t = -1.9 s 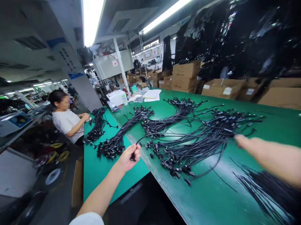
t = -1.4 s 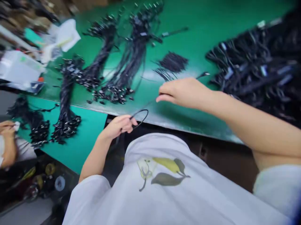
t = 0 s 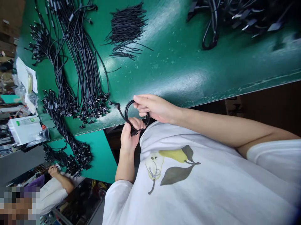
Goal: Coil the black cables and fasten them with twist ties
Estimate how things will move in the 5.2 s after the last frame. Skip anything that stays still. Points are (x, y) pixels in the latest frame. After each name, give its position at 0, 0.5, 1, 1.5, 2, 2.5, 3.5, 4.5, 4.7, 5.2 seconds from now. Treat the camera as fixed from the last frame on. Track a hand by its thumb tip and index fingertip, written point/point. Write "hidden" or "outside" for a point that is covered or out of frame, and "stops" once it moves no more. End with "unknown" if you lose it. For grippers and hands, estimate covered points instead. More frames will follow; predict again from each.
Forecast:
black cable: (132, 115) (143, 121) (150, 125) (146, 125) (142, 125) (128, 102) (137, 101) (140, 99) (139, 101) (143, 110)
black twist tie: (144, 46) (144, 46) (144, 46) (144, 46) (144, 46) (143, 49) (135, 106) hidden hidden hidden
left hand: (127, 120)/(136, 128) (145, 124)/(148, 132) (146, 121)/(152, 123) (146, 117)/(148, 123) (144, 116)/(149, 124) (128, 107)/(134, 108) (139, 107)/(141, 101) (142, 112)/(146, 116) (140, 111)/(145, 113) (139, 106)/(148, 101)
right hand: (130, 97)/(137, 107) (135, 99)/(135, 108) (129, 97)/(131, 108) (147, 116)/(145, 118) (146, 118)/(150, 115) (151, 45)/(153, 47) (145, 109)/(148, 111) (145, 117)/(149, 110) (146, 113)/(145, 107) (150, 109)/(148, 106)

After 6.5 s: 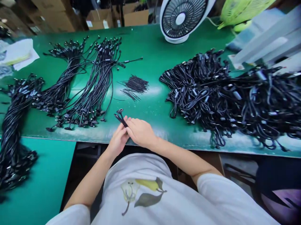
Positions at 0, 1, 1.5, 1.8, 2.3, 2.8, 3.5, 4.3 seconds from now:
black cable: (124, 122) (182, 64) hidden hidden hidden hidden hidden hidden
black cable: hidden hidden hidden hidden (80, 86) (32, 45) (113, 117) (105, 102)
left hand: (127, 126)/(129, 116) (119, 114)/(121, 113) (63, 110)/(65, 107) (61, 107)/(61, 107) (72, 97)/(75, 99) (14, 124)/(20, 126) (96, 127)/(101, 130) (73, 118)/(80, 117)
right hand: (125, 128)/(125, 123) (186, 74)/(187, 70) (180, 72)/(185, 65) (156, 91)/(155, 89) (89, 80)/(92, 81) outside (121, 113)/(126, 114) (144, 111)/(141, 108)

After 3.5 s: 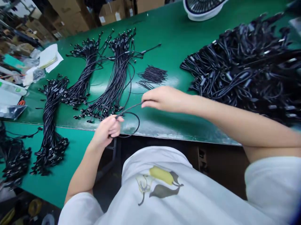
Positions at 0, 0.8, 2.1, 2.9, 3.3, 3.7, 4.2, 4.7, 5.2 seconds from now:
black cable: (132, 109) (123, 94) (133, 121) (148, 136) (152, 127) (140, 126) (137, 125) (144, 121) (153, 127)
black twist tie: hidden hidden hidden hidden hidden (152, 88) (160, 85) (149, 123) hidden
left hand: (117, 118)/(121, 121) (96, 110)/(101, 109) (131, 120)/(133, 132) (148, 132)/(150, 141) (153, 130)/(154, 136) (140, 127)/(142, 134) (138, 127)/(140, 130) (146, 124)/(149, 121) (153, 133)/(154, 134)
right hand: (140, 104)/(144, 105) (164, 102)/(161, 99) (141, 108)/(139, 117) (142, 112)/(142, 122) (146, 109)/(145, 115) (158, 87)/(158, 87) (169, 87)/(166, 85) (155, 120)/(153, 122) (150, 138)/(148, 135)

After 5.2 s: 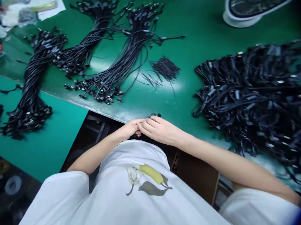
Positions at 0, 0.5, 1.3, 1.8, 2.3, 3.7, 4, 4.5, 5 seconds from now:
black cable: (150, 120) (138, 132) (132, 122) (139, 113) (141, 108) (267, 57) hidden hidden hidden
left hand: (148, 125)/(148, 127) (143, 131)/(146, 131) (133, 117)/(140, 121) (138, 118)/(140, 116) (147, 118)/(149, 113) (122, 99)/(125, 99) (96, 79)/(96, 79) (105, 73)/(106, 75) (104, 54)/(108, 59)
right hand: (144, 130)/(142, 126) (139, 133)/(143, 132) (137, 119)/(139, 123) (142, 116)/(143, 123) (144, 113)/(145, 103) (245, 61)/(256, 58) (216, 54)/(217, 48) (134, 78)/(133, 80) (113, 55)/(105, 45)

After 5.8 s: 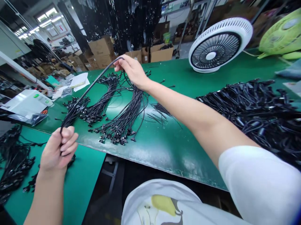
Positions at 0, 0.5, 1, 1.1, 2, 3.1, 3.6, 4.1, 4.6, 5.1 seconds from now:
black cable: (98, 78) (105, 114) (112, 119) (115, 120) (146, 149) (136, 143) (135, 140) (151, 150) (152, 151) (162, 157)
left hand: (60, 129)/(67, 138) (72, 161)/(71, 161) (81, 157)/(85, 150) (84, 158)/(89, 151) (135, 154)/(141, 160) (116, 155)/(119, 159) (112, 149)/(117, 147) (143, 150)/(145, 153) (151, 156)/(151, 168) (161, 165)/(161, 162)
right hand: (117, 58)/(113, 66) (133, 78)/(129, 79) (139, 85)/(134, 85) (138, 88)/(134, 88) (150, 144)/(155, 143) (183, 131)/(179, 129) (174, 155)/(179, 157) (151, 145)/(151, 143) (163, 139)/(156, 143) (172, 134)/(155, 144)

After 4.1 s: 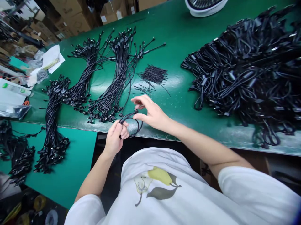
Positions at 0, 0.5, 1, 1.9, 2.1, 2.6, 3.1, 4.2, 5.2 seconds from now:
black cable: (132, 122) (135, 123) (144, 126) hidden hidden (136, 115) (142, 117) (146, 139) (141, 122)
black twist tie: (166, 91) (166, 91) (166, 91) (166, 91) (166, 91) (164, 94) (137, 121) hidden hidden
left hand: (122, 123)/(127, 125) (134, 127)/(136, 137) (143, 134)/(145, 131) (147, 132)/(146, 138) (148, 132)/(147, 138) (138, 116)/(139, 124) (142, 120)/(144, 121) (150, 137)/(150, 136) (144, 124)/(148, 120)
right hand: (130, 117)/(132, 115) (143, 109)/(139, 114) (149, 101)/(136, 115) (148, 132)/(151, 133) (148, 131)/(151, 130) (171, 98)/(171, 99) (144, 125)/(143, 126) (150, 135)/(155, 134) (145, 126)/(147, 129)

